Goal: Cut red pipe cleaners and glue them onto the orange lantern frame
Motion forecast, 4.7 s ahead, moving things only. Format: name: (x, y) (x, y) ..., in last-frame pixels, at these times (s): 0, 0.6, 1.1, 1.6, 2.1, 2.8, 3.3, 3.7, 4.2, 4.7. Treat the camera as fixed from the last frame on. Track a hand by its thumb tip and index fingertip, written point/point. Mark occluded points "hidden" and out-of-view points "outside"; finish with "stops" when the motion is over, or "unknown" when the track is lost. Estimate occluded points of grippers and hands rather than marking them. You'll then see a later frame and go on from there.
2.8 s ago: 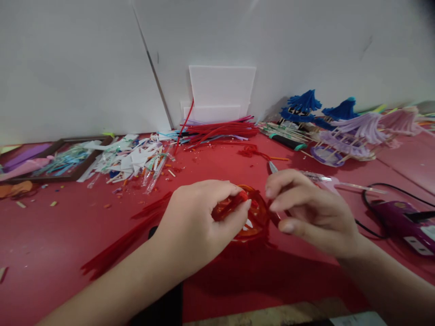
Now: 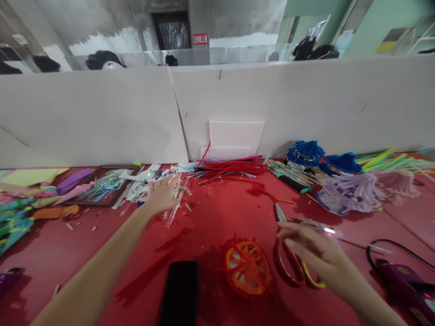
orange and red lantern frame: (247, 269) (246, 270) (247, 268) (244, 243) (251, 221) (238, 233) (229, 235) stops
left hand: (176, 196)/(180, 182) (188, 210)/(196, 204) (200, 237)/(197, 239) (183, 200)/(183, 191) (205, 252)/(204, 221) (233, 233)/(229, 210) (221, 230)/(221, 221) (229, 232)/(232, 227) stops
right hand: (288, 240)/(278, 225) (284, 288)/(254, 238) (278, 283)/(255, 229) (268, 268)/(247, 235) (260, 241)/(257, 216) (257, 247)/(244, 217) (251, 248)/(245, 241) (251, 248)/(245, 248) (251, 250)/(243, 252) (251, 253)/(242, 253)

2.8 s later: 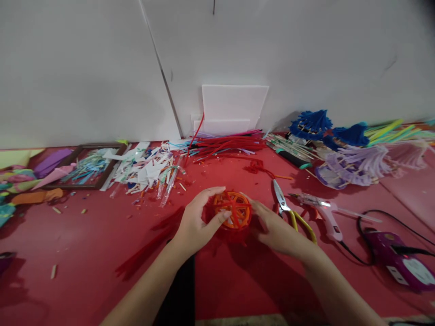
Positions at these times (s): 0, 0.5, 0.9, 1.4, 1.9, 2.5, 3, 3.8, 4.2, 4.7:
orange and red lantern frame: (232, 213) (223, 217) (224, 216) (225, 215) (225, 216) (226, 217) (226, 217) (226, 218) (227, 217) (231, 222)
left hand: (227, 213)/(223, 190) (214, 211)/(214, 203) (223, 214)/(226, 208) (224, 213)/(226, 207) (225, 214)/(228, 208) (225, 214)/(227, 205) (223, 212)/(228, 207) (222, 214)/(229, 202) (225, 213)/(232, 210) (234, 216)/(237, 215)
right hand: (251, 223)/(238, 196) (246, 227)/(239, 220) (246, 227)/(239, 228) (246, 230)/(237, 232) (246, 232)/(237, 233) (248, 230)/(236, 233) (243, 233)/(240, 226) (244, 232)/(238, 234) (246, 233)/(241, 234) (254, 224)/(249, 220)

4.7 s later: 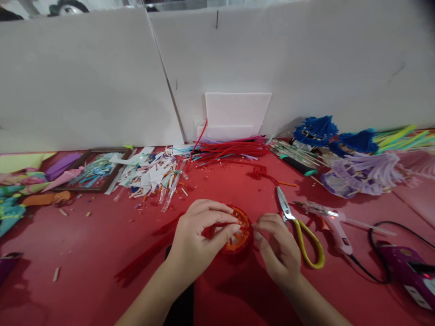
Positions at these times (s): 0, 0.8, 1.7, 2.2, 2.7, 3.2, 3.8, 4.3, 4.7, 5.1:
left hand: (236, 225)/(238, 224) (236, 231)/(238, 229) (224, 241)/(227, 219) (230, 262)/(229, 224) (231, 263)/(231, 224) (224, 261)/(227, 223) (225, 260)/(225, 222) (226, 243)/(235, 226) (229, 240)/(236, 225) (233, 244)/(235, 227)
right hand: (257, 233)/(252, 229) (251, 229)/(250, 229) (235, 259)/(239, 259) (247, 256)/(244, 260) (246, 255)/(240, 257) (243, 257)/(235, 258) stops

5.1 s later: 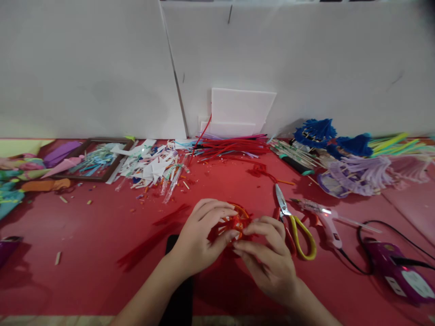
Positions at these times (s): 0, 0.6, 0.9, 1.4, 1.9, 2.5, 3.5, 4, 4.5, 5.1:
orange and red lantern frame: (233, 227) (233, 227) (234, 227) (234, 227) (233, 227) (231, 227) (229, 224) (230, 225) (230, 211) (230, 190)
left hand: (234, 232)/(237, 217) (236, 231)/(237, 216) (236, 231)/(237, 216) (236, 231)/(237, 216) (236, 230)/(237, 217) (233, 223)/(237, 216) (234, 220)/(239, 216) (237, 215)/(244, 217) (239, 199)/(239, 202) (240, 176)/(234, 178)
right hand: (244, 243)/(236, 245) (241, 246)/(237, 245) (242, 243)/(237, 245) (245, 242)/(238, 245) (247, 241)/(238, 245) (253, 229)/(249, 227) (250, 226)/(242, 220) (260, 226)/(253, 219) (270, 225)/(265, 218) (268, 225)/(262, 220)

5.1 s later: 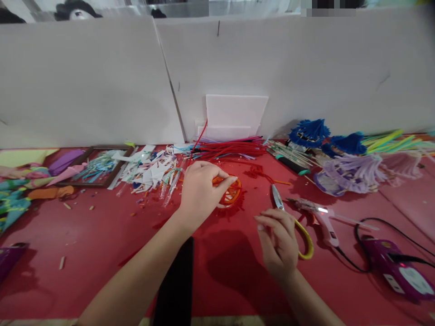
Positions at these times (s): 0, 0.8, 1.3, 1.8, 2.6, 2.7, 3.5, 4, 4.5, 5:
orange and red lantern frame: (226, 192) (225, 196) (226, 180) stops
large bundle of red pipe cleaners: (230, 148) (230, 148) (230, 148) (230, 148) (231, 145) (234, 136) (234, 139) (231, 149) (242, 129) (283, 42)
left hand: (234, 178)/(228, 180) (160, 240)/(160, 237) (169, 221)/(173, 212) (192, 211)/(196, 210) (219, 213)/(217, 207) (215, 209)/(217, 208) (213, 208)/(216, 209) stops
right hand: (263, 225)/(256, 220) (220, 241)/(214, 233) (224, 218)/(220, 210) (246, 148)/(243, 147) (224, 146)/(224, 140) (227, 142)/(227, 136) (224, 142)/(223, 137) (223, 154)/(222, 150) (229, 134)/(228, 131) (259, 55)/(257, 66)

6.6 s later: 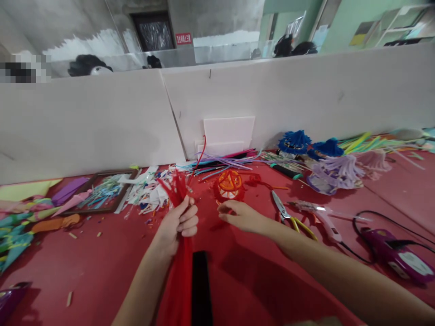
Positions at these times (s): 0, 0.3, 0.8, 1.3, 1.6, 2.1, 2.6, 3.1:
orange and red lantern frame: (229, 188) (226, 174) (229, 168) stops
large bundle of red pipe cleaners: (184, 243) (193, 245) (222, 254) (226, 249) (228, 251) stops
left hand: (192, 195)/(195, 205) (203, 202)/(213, 214) (237, 225)/(235, 233) (239, 230)/(241, 239) (239, 229)/(246, 240) (239, 231)/(245, 241) (239, 231)/(246, 242) (244, 234)/(250, 248)
right hand: (220, 216)/(216, 214) (223, 196)/(220, 192) (232, 223)/(236, 229) (238, 228)/(241, 229) (238, 230)/(240, 228) (242, 235)/(246, 231) (244, 223)/(250, 238) (240, 229)/(243, 233)

